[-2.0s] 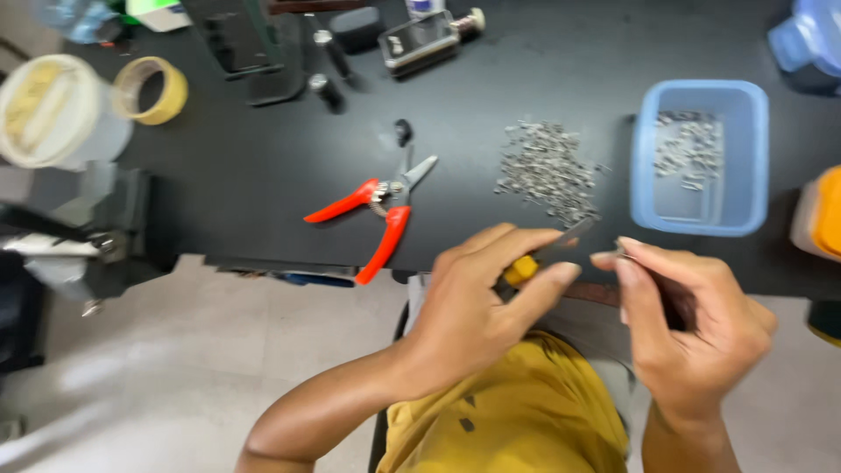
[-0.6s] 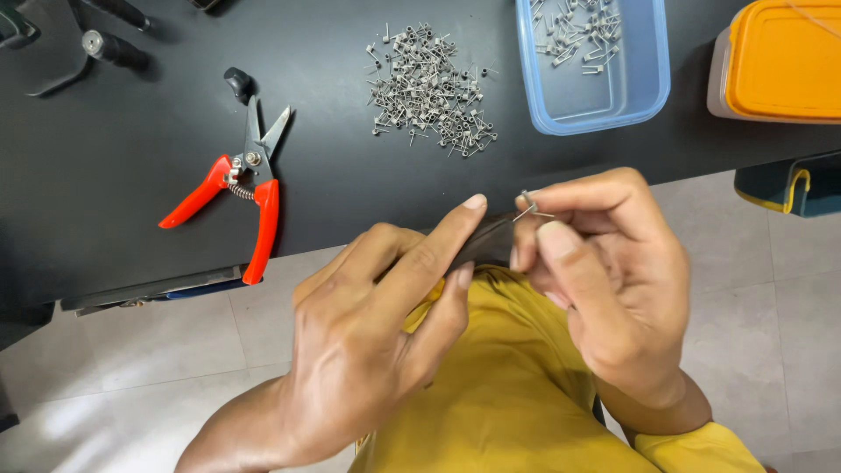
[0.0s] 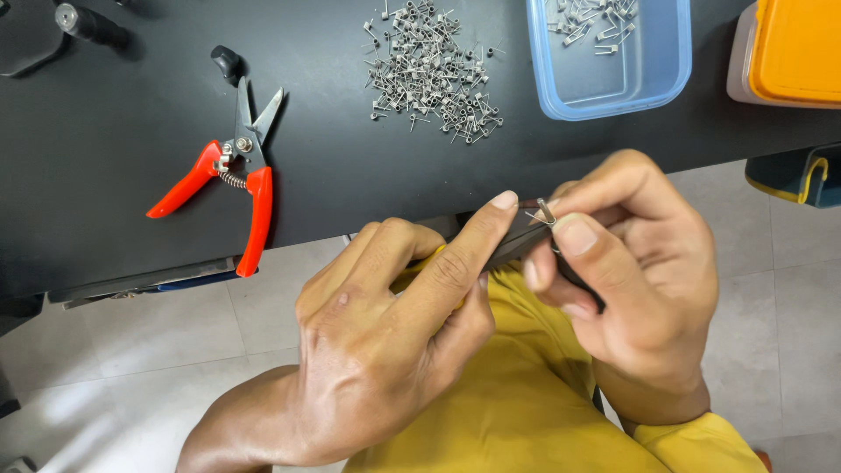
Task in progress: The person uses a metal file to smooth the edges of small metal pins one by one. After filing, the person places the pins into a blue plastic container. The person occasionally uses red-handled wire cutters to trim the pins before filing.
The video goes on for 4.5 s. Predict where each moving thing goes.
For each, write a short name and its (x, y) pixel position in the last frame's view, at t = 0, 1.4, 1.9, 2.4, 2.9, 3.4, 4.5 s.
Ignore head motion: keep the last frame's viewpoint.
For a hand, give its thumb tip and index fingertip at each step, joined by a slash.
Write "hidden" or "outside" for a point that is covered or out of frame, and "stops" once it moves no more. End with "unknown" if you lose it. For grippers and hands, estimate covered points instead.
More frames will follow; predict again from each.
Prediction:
yellow-handled flat pliers (file-like tool): (489, 255) (443, 131) (446, 139) (391, 181) (371, 189) (391, 182) (454, 241)
black-handled metal rod tool: (565, 260) (566, 165) (540, 198) (478, 223) (465, 227) (496, 237) (568, 243)
small coiled metal pin: hidden hidden hidden hidden (400, 169) hidden (516, 197)
left hand: (450, 248)/(501, 206) (453, 133)/(435, 127) (428, 161)/(447, 114) (403, 183)/(389, 167) (379, 183)/(371, 181) (407, 178)/(397, 174) (450, 242)/(473, 183)
right hand: (567, 223)/(564, 221) (566, 151)/(562, 95) (536, 161)/(514, 131) (476, 212)/(441, 173) (459, 206)/(424, 183) (486, 203)/(451, 170) (525, 201)/(538, 193)

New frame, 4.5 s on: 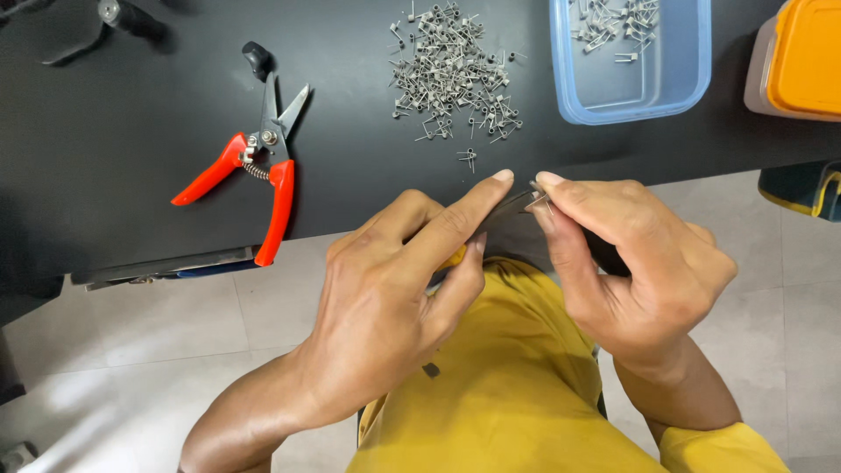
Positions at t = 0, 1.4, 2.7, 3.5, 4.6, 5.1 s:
yellow-handled flat pliers (file-like tool): (476, 236) (507, 254) (518, 251) (430, 162) (477, 220) (490, 253)
black-handled metal rod tool: (589, 242) (593, 268) (600, 248) (626, 156) (583, 224) (593, 250)
small coiled metal pin: (539, 196) (574, 226) (594, 217) hidden hidden hidden
small coiled metal pin: (468, 155) (468, 155) (468, 155) (468, 155) (532, 194) (553, 210)
left hand: (471, 238)/(498, 181) (488, 250)/(518, 209) (457, 235)/(529, 197) (434, 162)/(432, 147) (469, 226)/(494, 171) (475, 251)/(502, 202)
right hand: (547, 200)/(560, 193) (596, 229)/(587, 225) (613, 206)/(618, 208) (631, 142)/(658, 77) (543, 192)/(552, 179) (566, 212)/(579, 201)

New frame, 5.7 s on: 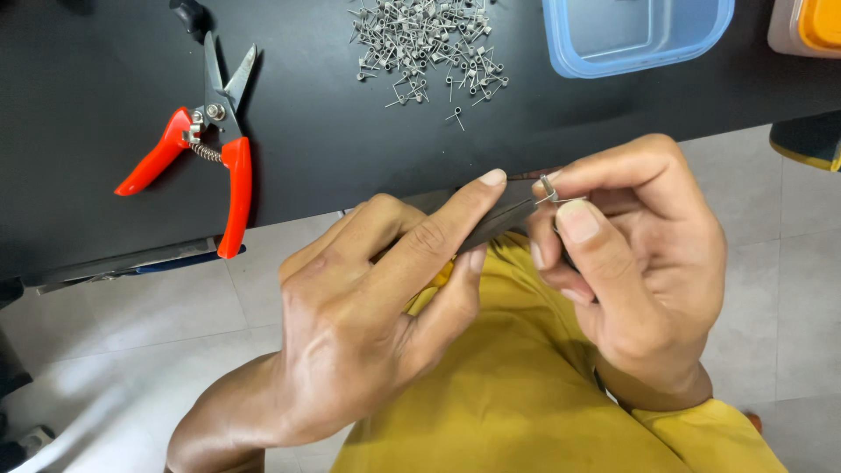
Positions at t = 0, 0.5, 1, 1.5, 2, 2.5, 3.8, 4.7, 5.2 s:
yellow-handled flat pliers (file-like tool): (476, 239) (502, 237) (511, 243) (499, 247) (502, 250) (187, 168) (422, 183) (483, 235) (486, 248)
black-handled metal rod tool: (562, 236) (576, 243) (581, 249) (592, 247) (604, 251) (669, 222) (550, 211) (603, 232) (599, 255)
small coiled metal pin: (552, 197) (566, 197) (574, 202) (579, 211) (602, 213) (721, 164) hidden hidden hidden
small coiled metal pin: (456, 114) (456, 114) (456, 114) (456, 114) (456, 114) (456, 114) (487, 187) (552, 179) (569, 221)
left hand: (464, 236)/(484, 188) (466, 220)/(512, 182) (467, 222)/(519, 188) (450, 227)/(507, 189) (441, 231)/(513, 192) (272, 162)/(153, 88) (457, 186)/(460, 196) (464, 239)/(493, 178) (466, 246)/(505, 201)
right hand: (575, 208)/(563, 193) (600, 207)/(591, 196) (598, 211)/(596, 206) (595, 195)/(579, 214) (633, 203)/(638, 208) (743, 178)/(712, 189) (508, 207)/(497, 170) (570, 192)/(572, 162) (590, 215)/(586, 230)

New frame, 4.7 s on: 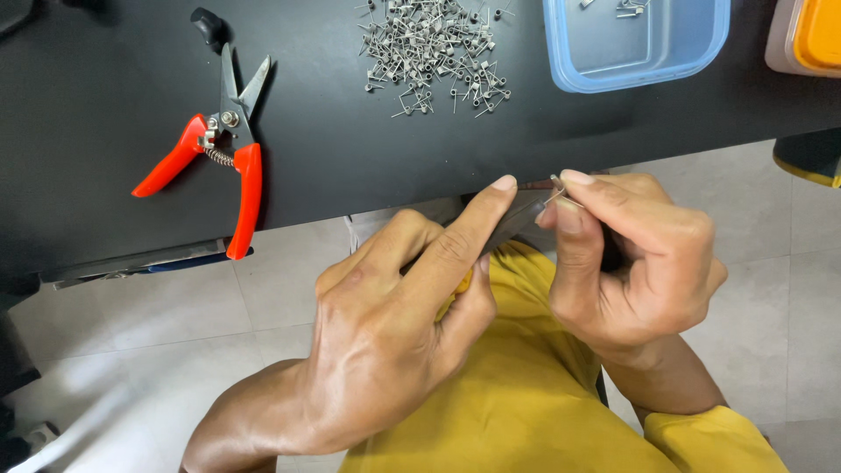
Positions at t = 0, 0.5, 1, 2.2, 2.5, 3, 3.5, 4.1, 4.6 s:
yellow-handled flat pliers (file-like tool): (489, 244) (491, 257) (504, 256) (505, 255) (404, 176) (389, 130) (423, 193) (469, 226) (464, 244)
black-handled metal rod tool: (606, 244) (601, 266) (587, 246) (598, 247) (644, 195) (518, 184) (561, 207) (581, 232) (572, 248)
small coiled metal pin: (557, 192) (574, 232) (577, 204) (592, 222) (647, 146) hidden hidden hidden hidden
small coiled metal pin: hidden hidden hidden hidden hidden hidden (497, 169) (530, 183) (542, 205)
left hand: (470, 248)/(499, 190) (472, 254)/(511, 211) (474, 245)/(515, 206) (448, 245)/(516, 202) (406, 176)/(419, 128) (412, 123)/(405, 126) (454, 193)/(446, 161) (456, 236)/(476, 175) (458, 240)/(487, 195)
right hand: (574, 205)/(576, 176) (593, 227)/(588, 241) (608, 212)/(595, 200) (619, 209)/(622, 215) (671, 142)/(665, 166) (510, 165)/(487, 132) (508, 169)/(506, 154) (546, 192)/(556, 172) (563, 200)/(551, 213)

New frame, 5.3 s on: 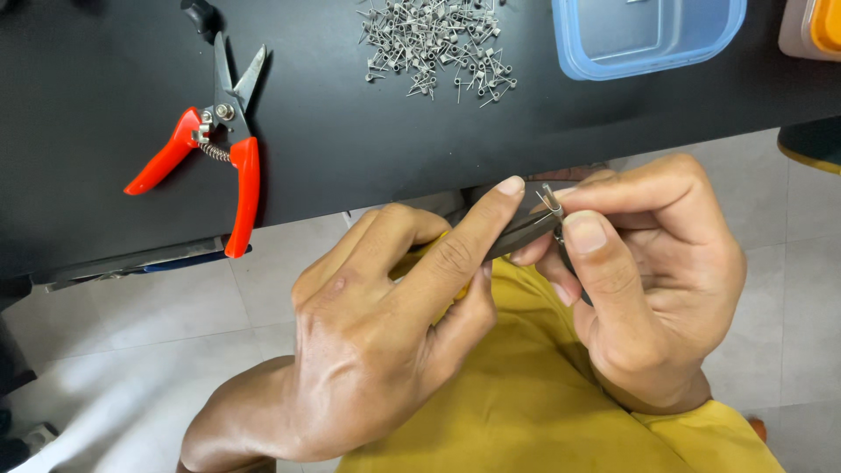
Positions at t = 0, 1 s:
black-handled metal rod tool: (565, 250) (574, 233)
left hand: (465, 237)/(505, 194) (426, 238)/(494, 192)
right hand: (584, 216)/(576, 209) (589, 202)/(600, 203)

